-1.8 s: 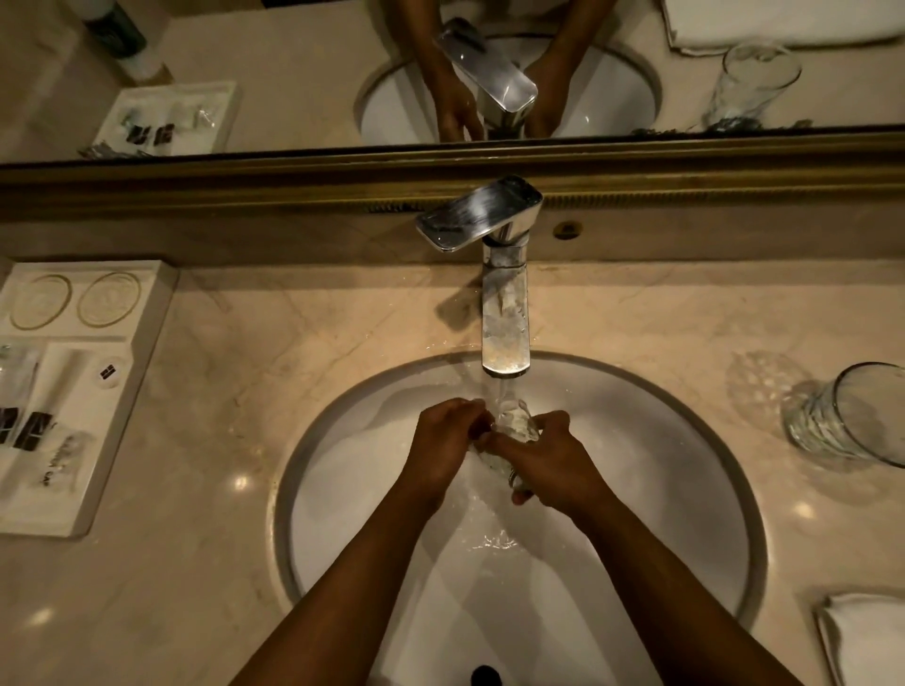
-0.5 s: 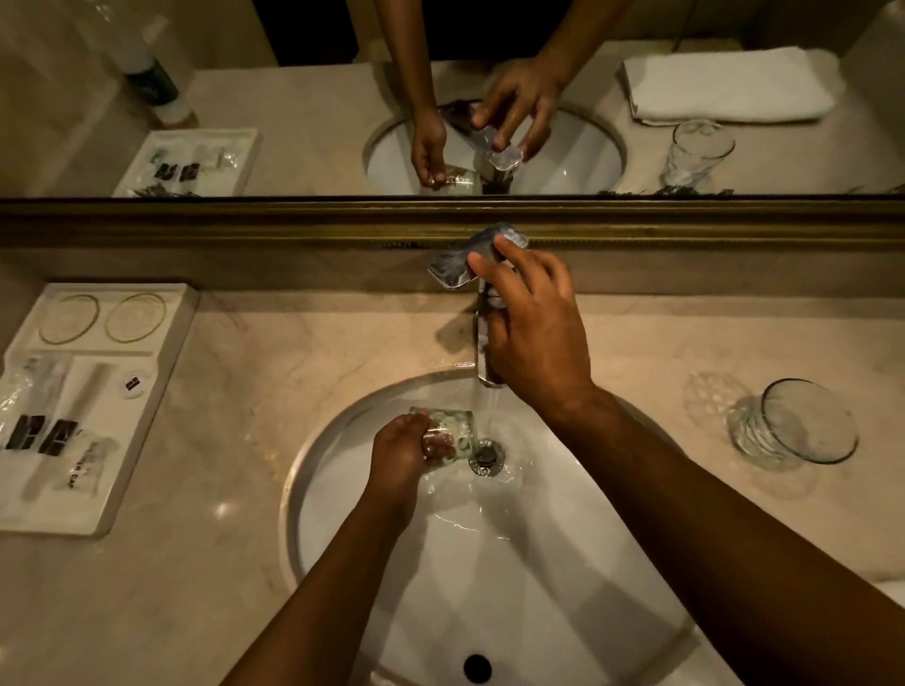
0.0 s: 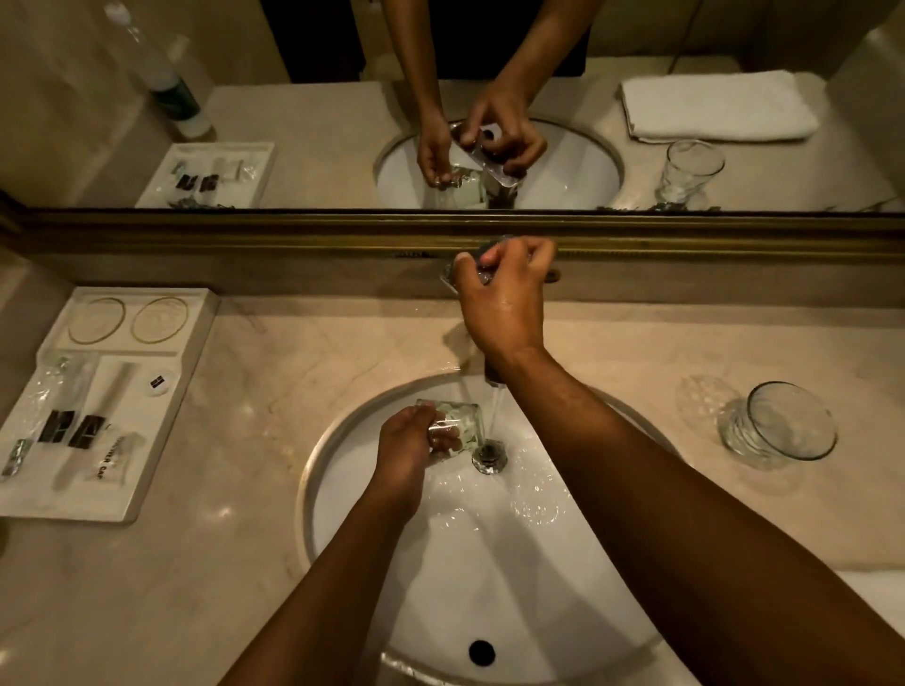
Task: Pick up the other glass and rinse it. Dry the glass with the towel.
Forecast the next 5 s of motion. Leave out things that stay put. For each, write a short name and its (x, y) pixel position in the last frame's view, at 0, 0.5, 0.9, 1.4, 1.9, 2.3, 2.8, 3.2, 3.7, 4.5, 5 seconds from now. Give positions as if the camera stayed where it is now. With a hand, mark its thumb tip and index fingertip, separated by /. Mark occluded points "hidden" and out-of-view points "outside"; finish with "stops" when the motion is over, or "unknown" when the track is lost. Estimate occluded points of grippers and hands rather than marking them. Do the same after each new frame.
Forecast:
green-tinted drinking glass: (452, 426) (463, 431) (465, 444) (532, 562) (660, 653) (750, 664) outside outside outside outside outside
white hand towel: (877, 594) (877, 594) (877, 594) (877, 594) (877, 594) (840, 600) (835, 595) (743, 572) (738, 606) (786, 526) (701, 609)
chrome faucet handle: (478, 266) (507, 278) (508, 281) stops
left hand: (431, 409)/(444, 418) (440, 410)/(453, 417) (445, 432)/(460, 436) (510, 539)/(529, 556) (648, 618)/(672, 645) (733, 631)/(769, 658) (838, 647)/outside outside outside outside outside
right hand: (459, 254)/(484, 257) (509, 292)/(536, 276) (528, 327)/(537, 340) (633, 582)/(615, 583) outside/(839, 683) outside outside outside outside outside outside

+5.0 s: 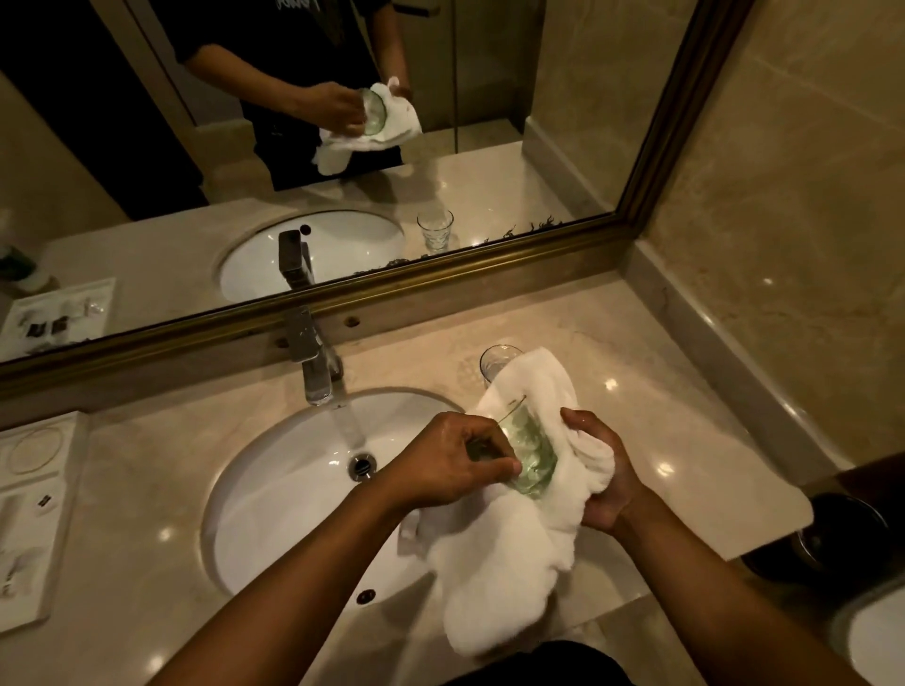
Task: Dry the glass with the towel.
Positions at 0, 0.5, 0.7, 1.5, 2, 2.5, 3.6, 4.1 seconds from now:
green-tinted drinking glass: (523, 448) (508, 450) (527, 441) (511, 441) (497, 437) (524, 420) (505, 412) (491, 466)
white hand towel: (516, 509) (538, 457) (530, 502) (544, 460) (527, 456) (533, 475) (540, 397) (507, 508)
left hand: (516, 466)/(511, 462) (517, 474)/(519, 462) (520, 473)/(525, 456) (519, 455)/(521, 452) (506, 431)/(504, 432) (518, 431)/(527, 422) (514, 428)/(522, 419) (520, 402)/(478, 443)
right hand: (552, 418)/(509, 427) (527, 430)/(505, 406) (550, 406)/(535, 420) (546, 420)/(510, 417) (523, 427)/(486, 413) (549, 379)/(505, 390) (534, 410)/(494, 408) (512, 449)/(476, 436)

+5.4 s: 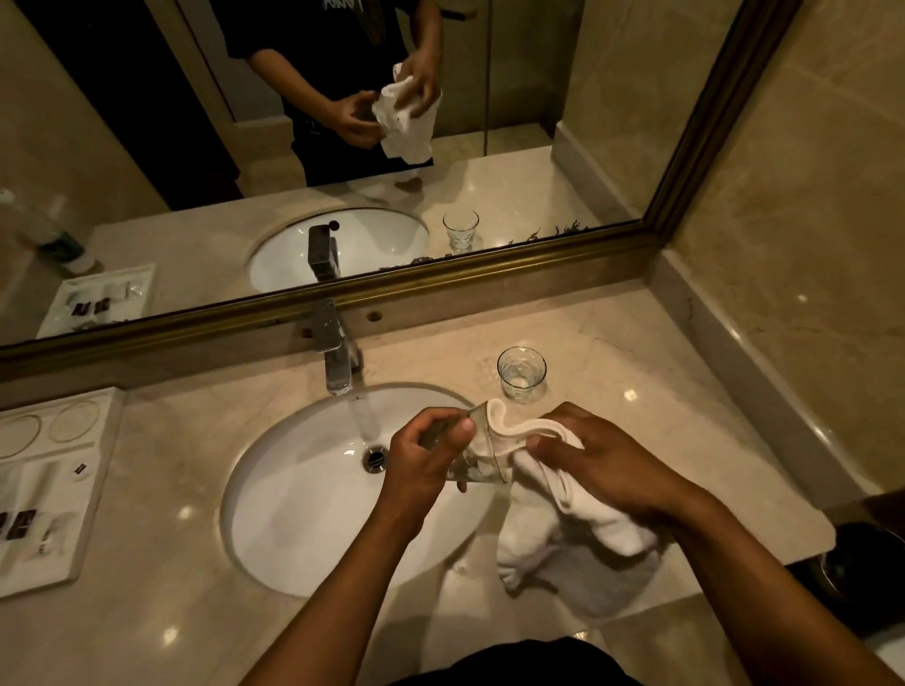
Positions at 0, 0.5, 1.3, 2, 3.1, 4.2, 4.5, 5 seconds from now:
green-tinted drinking glass: (477, 447) (477, 449) (495, 432) (477, 471) (468, 458) (473, 434) (469, 454) (436, 461)
white hand towel: (566, 516) (541, 539) (532, 504) (504, 538) (481, 502) (477, 531) (468, 521) (525, 417)
left hand: (474, 423)/(468, 419) (486, 414)/(477, 425) (473, 387)/(490, 411) (471, 440)/(478, 454) (473, 406)/(480, 436) (488, 409)/(483, 412) (469, 408)/(468, 435) (447, 432)/(465, 465)
right hand: (529, 438)/(523, 439) (516, 488)/(484, 450) (500, 461)/(490, 434) (477, 528)/(478, 461) (474, 490)/(477, 452) (480, 475)/(463, 453) (473, 512)/(460, 468) (520, 463)/(504, 396)

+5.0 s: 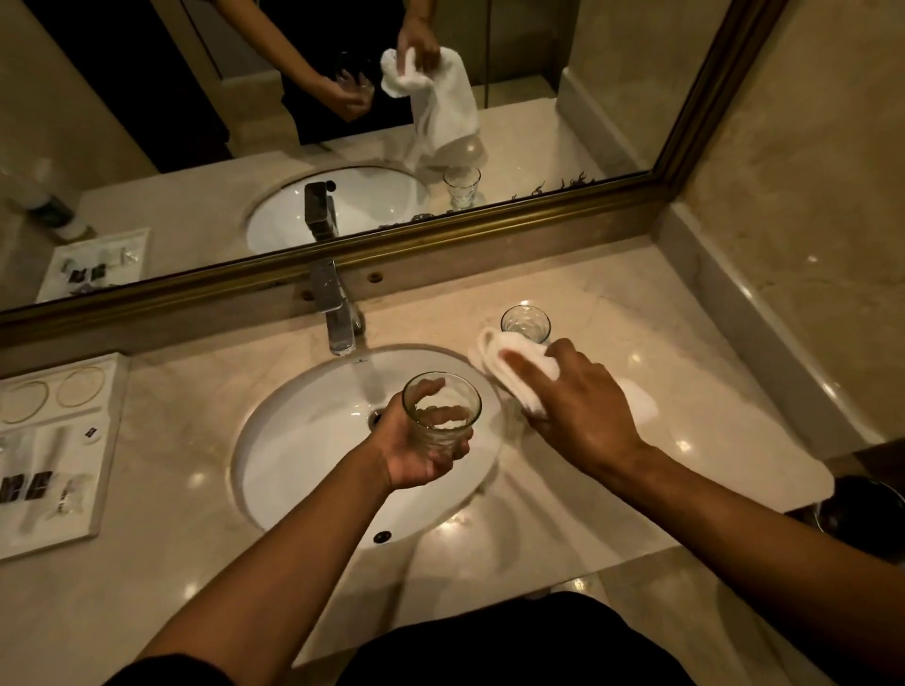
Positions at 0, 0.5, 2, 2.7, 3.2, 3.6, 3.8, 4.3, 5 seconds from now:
green-tinted drinking glass: (441, 414) (511, 394) (623, 331) (615, 327) stops
clear drinking glass: (525, 325) (525, 325) (525, 325) (525, 325) (526, 330) (519, 334) (501, 358) (438, 370) (457, 377)
white hand towel: (530, 371) (557, 483) (644, 458) (638, 456) (581, 464) (575, 454) (584, 403) (481, 348) (488, 382)
left hand: (452, 387)/(470, 418) (468, 361)/(510, 374) (633, 359)/(607, 316) (602, 376)/(580, 362) (550, 356)/(498, 312) (544, 356)/(502, 318) (524, 384)/(486, 333) (478, 397)/(445, 334) (470, 399)/(466, 374)
right hand: (526, 416)/(509, 350) (518, 423)/(532, 367) (681, 416)/(675, 412) (671, 410)/(661, 408) (613, 417)/(606, 415) (602, 406)/(592, 408) (592, 378)/(590, 375) (478, 321)/(452, 323) (502, 346)/(457, 337)

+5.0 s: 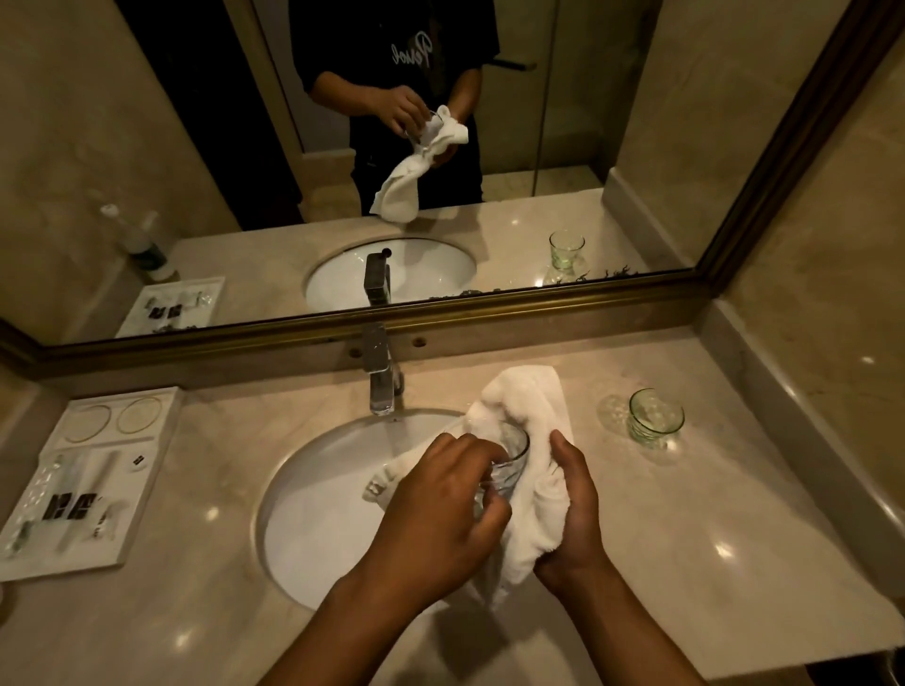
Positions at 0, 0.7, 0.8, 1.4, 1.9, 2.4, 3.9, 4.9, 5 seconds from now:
clear drinking glass: (499, 461) (499, 487) (488, 496) (499, 487) (472, 481) (491, 476) (467, 486) (462, 515) (461, 528)
white hand towel: (526, 467) (517, 530) (529, 469) (505, 545) (489, 449) (518, 499) (516, 509) (487, 584) (490, 580)
left hand: (509, 485)/(507, 459) (498, 490)/(498, 488) (504, 492)/(502, 481) (499, 498)/(500, 493) (490, 492)/(487, 478) (493, 491)/(492, 480) (482, 449)/(470, 439) (451, 482)/(445, 492) (448, 497)/(444, 503)
right hand: (544, 433)/(498, 417) (540, 429)/(499, 414) (528, 440)/(494, 425) (526, 418)/(495, 424) (482, 447)/(470, 433) (517, 423)/(502, 439) (495, 479)/(490, 460) (467, 588)/(464, 557) (469, 593)/(479, 558)

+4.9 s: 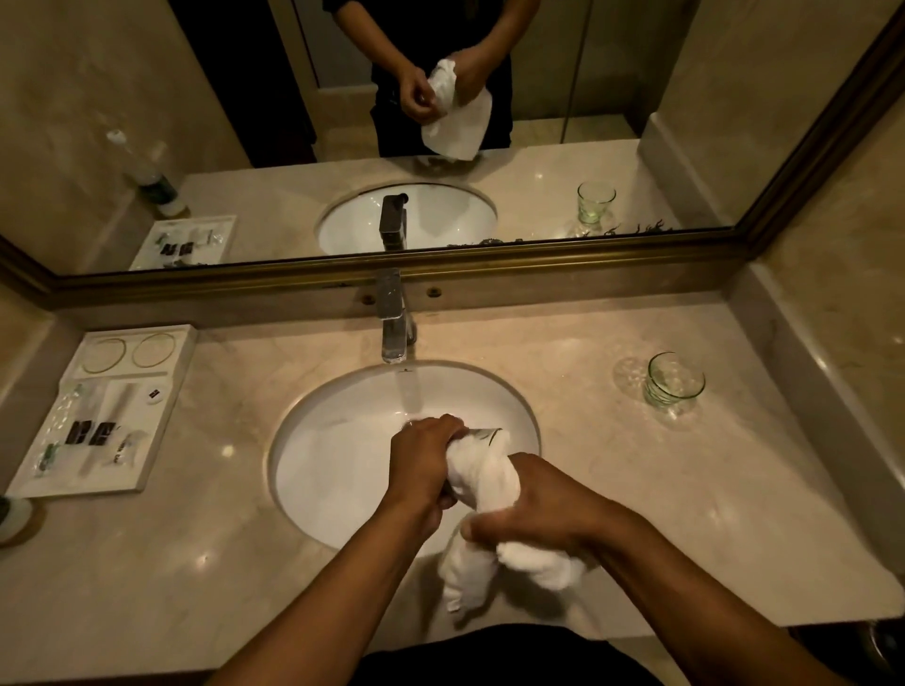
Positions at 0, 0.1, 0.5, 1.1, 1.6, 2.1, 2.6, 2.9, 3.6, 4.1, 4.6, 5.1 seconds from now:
clear drinking glass: (472, 464) (470, 476) (464, 453) (491, 473) (484, 479) (506, 426) (470, 454) (492, 409) (460, 433) (474, 429) (437, 432) (477, 432)
white hand towel: (495, 530) (497, 527) (509, 500) (528, 530) (516, 574) (524, 526) (581, 491) (495, 503) (561, 442) (494, 522) (558, 416) (516, 534)
left hand: (462, 431)/(456, 441) (459, 445)/(454, 452) (453, 424)/(452, 432) (481, 432)/(485, 446) (475, 438)/(484, 453) (500, 394)/(505, 396) (475, 425)/(469, 437) (486, 380)/(489, 385) (455, 397)/(464, 416) (466, 397)/(468, 403) (447, 415)/(456, 433) (439, 392)/(476, 411)
right hand: (475, 533)/(473, 503) (476, 538)/(487, 505) (487, 492)/(494, 438) (495, 451)/(490, 467) (466, 524)/(463, 478) (501, 461)/(482, 431) (471, 501)/(462, 454) (491, 446)/(478, 417) (473, 474)/(461, 434) (471, 461)/(454, 437) (488, 461)/(457, 412) (475, 476)/(491, 406)

